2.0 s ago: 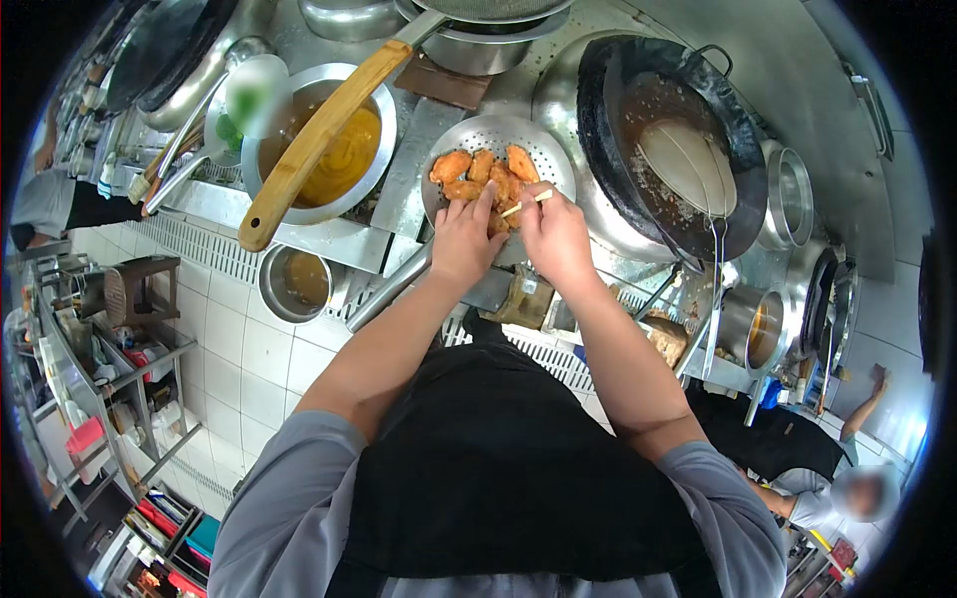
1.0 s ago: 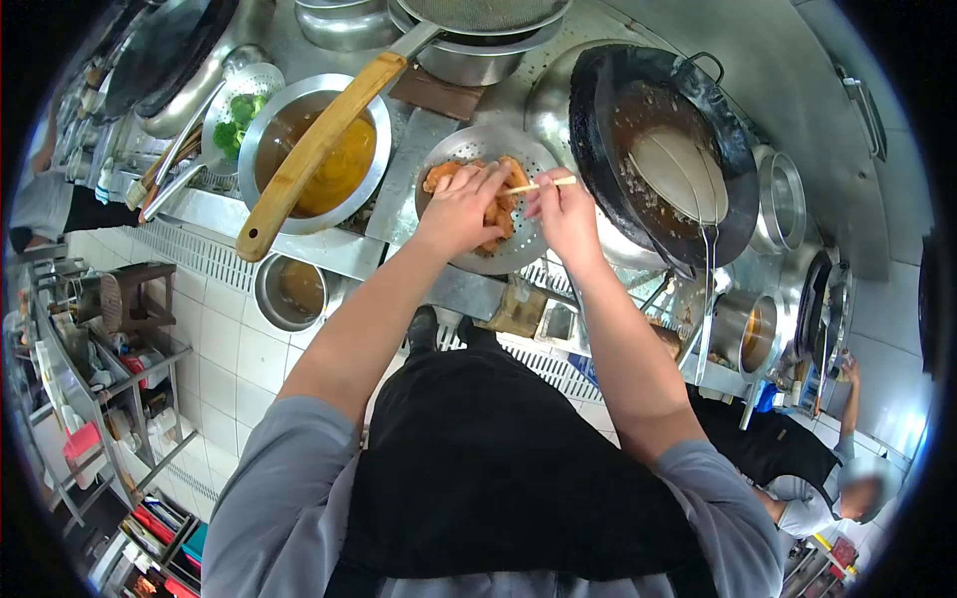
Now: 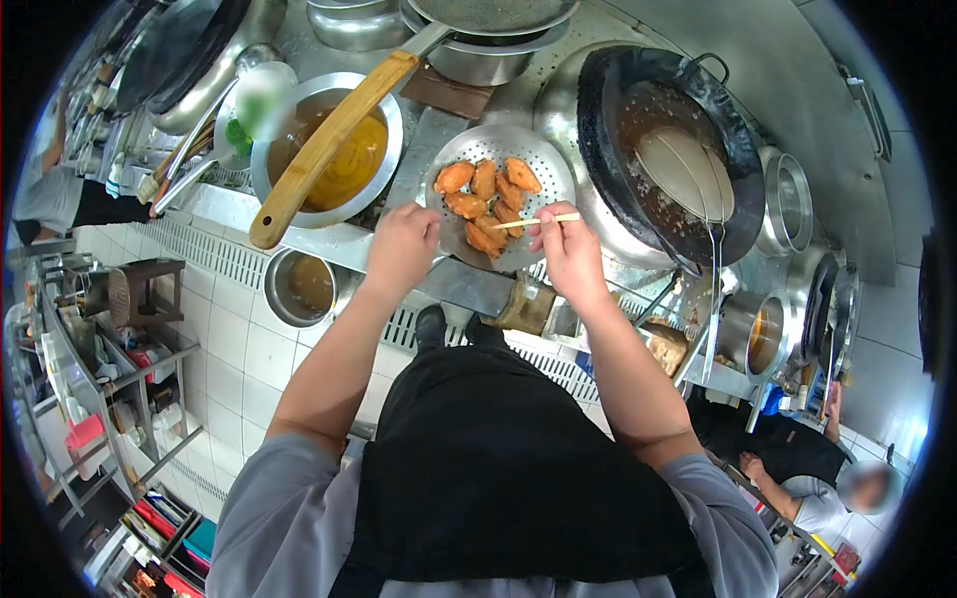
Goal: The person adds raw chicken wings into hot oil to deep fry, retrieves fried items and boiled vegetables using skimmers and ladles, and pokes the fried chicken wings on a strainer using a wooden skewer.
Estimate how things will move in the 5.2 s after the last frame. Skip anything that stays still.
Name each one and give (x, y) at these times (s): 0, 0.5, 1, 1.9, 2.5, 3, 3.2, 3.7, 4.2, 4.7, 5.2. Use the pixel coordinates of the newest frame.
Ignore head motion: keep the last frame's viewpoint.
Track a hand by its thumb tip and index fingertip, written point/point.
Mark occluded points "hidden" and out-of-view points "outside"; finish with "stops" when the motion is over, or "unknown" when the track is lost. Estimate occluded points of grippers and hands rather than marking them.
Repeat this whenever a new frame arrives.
wooden skewer: (535, 221) (520, 234) (498, 221) (517, 173) (520, 176) (519, 169) (525, 171) (533, 175) (538, 197) (572, 214) (549, 181)
left hand: (432, 225)/(431, 218) (461, 244)/(461, 227) (476, 257)/(466, 202) (484, 242)/(464, 191) (490, 189)/(498, 141) (494, 187)/(502, 142) (489, 184)/(499, 139) (491, 187)/(504, 145) (487, 207)/(499, 170) (483, 247)/(473, 200) (482, 231)/(475, 192)
right hand: (545, 215)/(539, 218) (527, 229)/(524, 232) (495, 222)/(495, 221) (520, 172)/(520, 173) (522, 178)/(520, 174) (519, 171)/(517, 165) (526, 175)/(525, 170) (534, 175)/(530, 175) (536, 194)/(537, 194) (592, 205)/(578, 210) (550, 185)/(549, 184)

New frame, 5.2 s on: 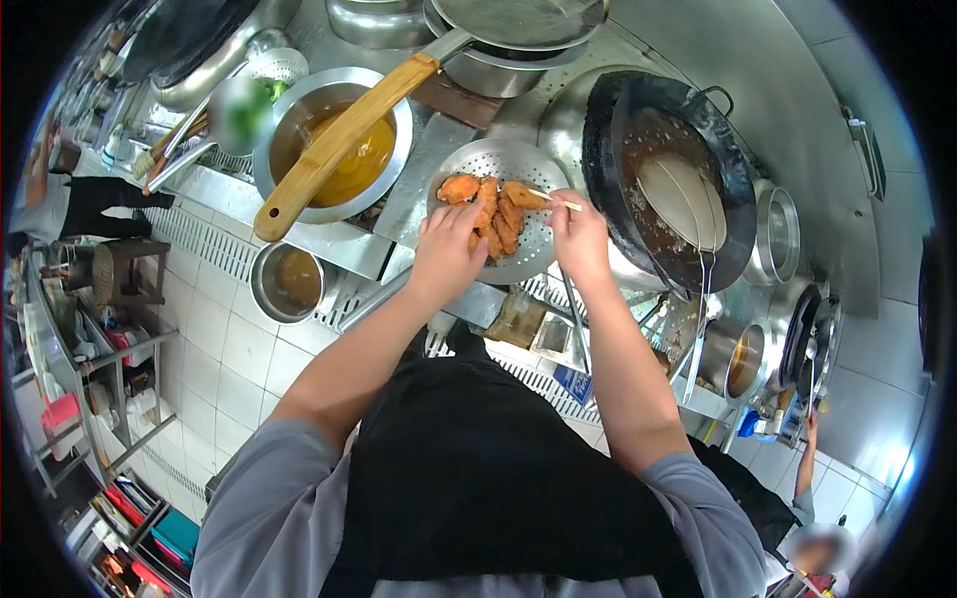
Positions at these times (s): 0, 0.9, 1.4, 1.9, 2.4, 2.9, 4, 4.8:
wooden skewer: (553, 199) (553, 192) (560, 187) (559, 191) (546, 201) (563, 261) (569, 261) (548, 251)
fried chicken wing: (505, 235) (505, 235) (505, 235) (505, 235) (505, 235) (514, 251) (511, 253) (511, 258)
left hand: (483, 242)/(480, 204) (517, 201)/(515, 180) (526, 208)/(523, 168) (521, 215)/(518, 186) (483, 183)/(487, 161) (513, 270)/(513, 230) (500, 265)/(497, 249) (502, 271)/(500, 249)
right hand: (554, 203)/(553, 202) (553, 191)/(553, 191) (563, 185)/(563, 186) (558, 192)/(556, 195) (553, 196)/(548, 197) (581, 253)/(569, 257) (581, 261)/(571, 259) (548, 247)/(544, 248)

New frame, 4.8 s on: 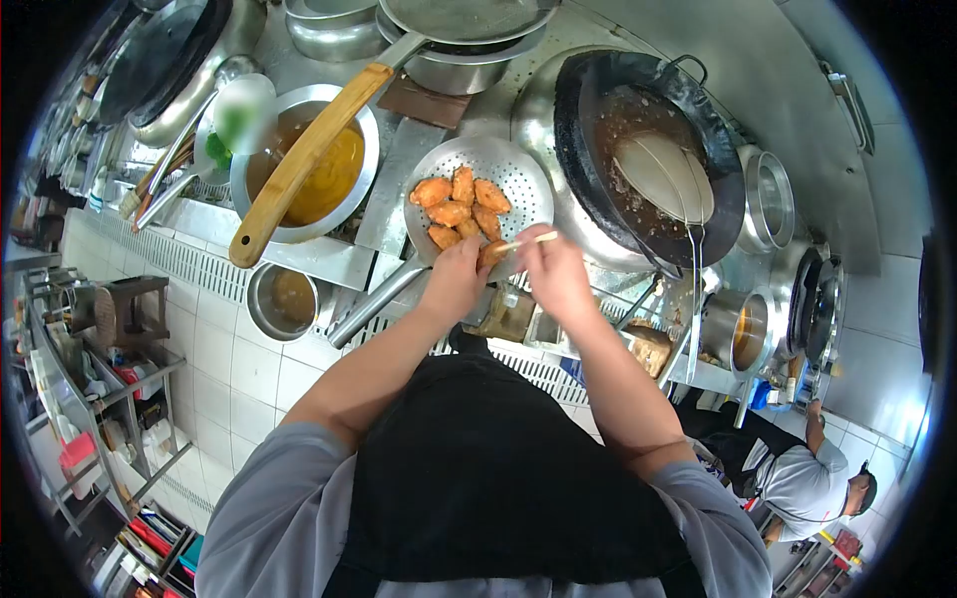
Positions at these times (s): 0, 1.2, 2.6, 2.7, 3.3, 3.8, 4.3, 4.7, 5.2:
wooden skewer: (525, 242) (494, 223) (523, 219) (514, 225) (548, 229) (496, 244) (505, 220) (499, 196) (479, 192)
left hand: (485, 268)/(481, 246) (444, 240)/(446, 220) (463, 266)/(454, 205) (450, 266)/(446, 210) (438, 256)/(439, 215) (464, 292)/(477, 271) (446, 235)/(443, 215) (431, 231)/(425, 215) (438, 219)/(432, 203)
right hand: (523, 238)/(521, 240) (495, 221)/(495, 221) (526, 212)/(526, 215) (516, 219)/(516, 222) (552, 221)/(551, 223) (495, 243)/(497, 239) (508, 216)/(508, 218) (506, 193)/(504, 198) (481, 185)/(475, 190)

